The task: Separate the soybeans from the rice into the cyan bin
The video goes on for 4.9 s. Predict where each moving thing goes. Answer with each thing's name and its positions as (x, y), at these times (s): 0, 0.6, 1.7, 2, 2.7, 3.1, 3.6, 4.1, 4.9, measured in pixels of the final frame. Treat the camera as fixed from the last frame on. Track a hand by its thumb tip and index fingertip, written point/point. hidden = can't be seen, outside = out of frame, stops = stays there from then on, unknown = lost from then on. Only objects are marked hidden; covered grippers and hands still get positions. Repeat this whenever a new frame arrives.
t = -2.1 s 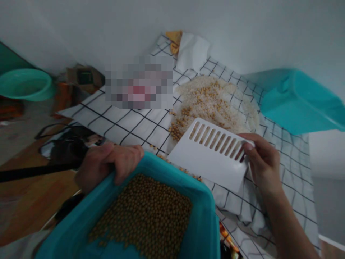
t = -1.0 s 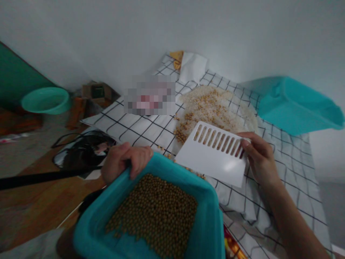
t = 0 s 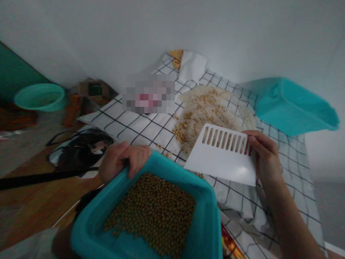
white slotted scraper: (223, 153) (218, 153) (219, 153) (226, 153) (220, 153) (211, 154) (207, 155) (212, 153) (199, 155)
cyan bin with soybeans: (150, 214) (149, 213) (149, 213) (149, 214) (149, 212) (148, 213) (149, 213) (148, 212) (150, 203)
right hand: (248, 138)/(243, 137) (243, 138)/(238, 137) (248, 138)/(242, 138) (253, 138)/(247, 137) (243, 139)/(239, 139) (236, 143)/(234, 145) (234, 144)/(229, 145) (244, 141)/(240, 143) (224, 146)/(219, 141)

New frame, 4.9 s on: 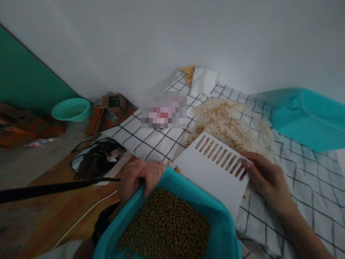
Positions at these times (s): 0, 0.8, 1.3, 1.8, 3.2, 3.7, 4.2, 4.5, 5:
white slotted scraper: (213, 171) (213, 165) (210, 166) (215, 165) (226, 175) (232, 158) (217, 157) (211, 159) (212, 161)
cyan bin with soybeans: (165, 227) (166, 227) (167, 230) (166, 233) (167, 235) stops
left hand: (142, 160)/(145, 199) (141, 160)/(145, 199) (138, 160)/(144, 197) (140, 159)/(145, 197) (141, 158)/(145, 197) (142, 159)/(144, 196) (135, 162)/(144, 195) (142, 158)/(144, 198) (143, 159)/(144, 198)
right hand: (241, 163)/(235, 157) (240, 165)/(235, 154) (237, 167)/(232, 152) (244, 164)/(239, 152) (254, 175)/(251, 160) (261, 160)/(261, 146) (242, 166)/(241, 150) (237, 165)/(234, 149) (240, 163)/(236, 150)

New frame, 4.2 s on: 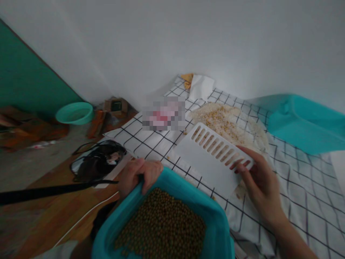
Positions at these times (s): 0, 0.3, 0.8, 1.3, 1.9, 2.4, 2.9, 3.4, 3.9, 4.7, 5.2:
white slotted scraper: (213, 158) (207, 159) (208, 162) (228, 151) (211, 165) (221, 161) (220, 160) (217, 167) (223, 173) (208, 167) (206, 167)
left hand: (135, 160)/(142, 193) (142, 156)/(142, 195) (143, 157)/(142, 195) (139, 158)/(142, 193) (134, 161)/(142, 194) (128, 159)/(143, 193) unknown
right hand: (236, 166)/(235, 151) (231, 165)/(228, 149) (234, 163)/(230, 151) (255, 154)/(256, 145) (237, 163)/(234, 153) (247, 157)/(244, 149) (245, 158)/(243, 149) (243, 163)/(241, 153) (249, 165)/(247, 155) (237, 164)/(240, 161) (234, 168)/(239, 164)

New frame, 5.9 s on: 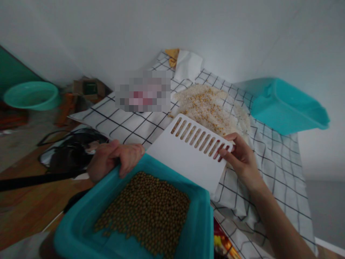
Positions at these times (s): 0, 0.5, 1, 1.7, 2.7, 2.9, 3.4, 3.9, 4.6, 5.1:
white slotted scraper: (191, 151) (222, 127) (217, 132) (217, 131) (216, 134) stops
cyan bin with soybeans: (140, 214) (139, 212) (138, 209) (139, 211) (142, 208) (141, 210) (138, 209) (137, 206) (136, 204) (139, 203)
right hand: (218, 150)/(224, 146) (245, 133)/(251, 130) (239, 136)/(243, 132) (238, 138)/(240, 132) (237, 143)/(239, 136) (238, 139)/(241, 133) (235, 136)/(237, 132) stops

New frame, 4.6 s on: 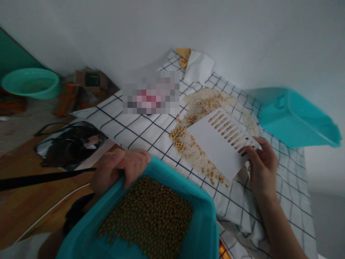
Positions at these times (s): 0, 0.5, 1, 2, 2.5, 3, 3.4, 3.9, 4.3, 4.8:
white slotted scraper: (223, 142) (224, 142) (223, 143) (222, 144) (220, 147) (216, 152) (212, 154) (206, 157) (207, 157) (203, 158)
cyan bin with soybeans: (143, 220) (146, 218) (145, 221) (144, 226) stops
left hand: (118, 149)/(124, 190) (114, 150)/(122, 189) (118, 149)/(125, 189) (127, 145)/(125, 187) (127, 144)/(125, 185) unknown
right hand: (245, 146)/(247, 142) (247, 147)/(250, 143) (246, 146)/(249, 142) (247, 147)/(248, 143) (249, 150)/(248, 146) (246, 150)/(243, 146) (241, 152)/(238, 148) (234, 155)/(232, 150) (235, 154)/(234, 149) (230, 158)/(231, 151)

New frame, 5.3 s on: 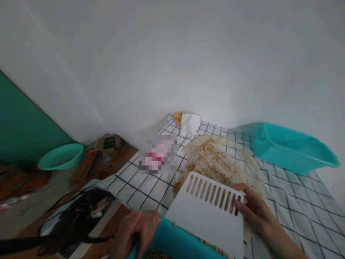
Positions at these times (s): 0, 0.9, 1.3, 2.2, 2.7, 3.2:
white slotted scraper: (209, 212) (209, 209) (210, 212) (234, 181) (163, 155) (217, 151)
cyan bin with soybeans: outside outside outside outside outside (174, 252)
right hand: (234, 200)/(229, 196) (235, 201)/(231, 193) (235, 200)/(232, 193) (258, 181)/(254, 174) (175, 133)/(177, 142) (228, 134)/(227, 139)

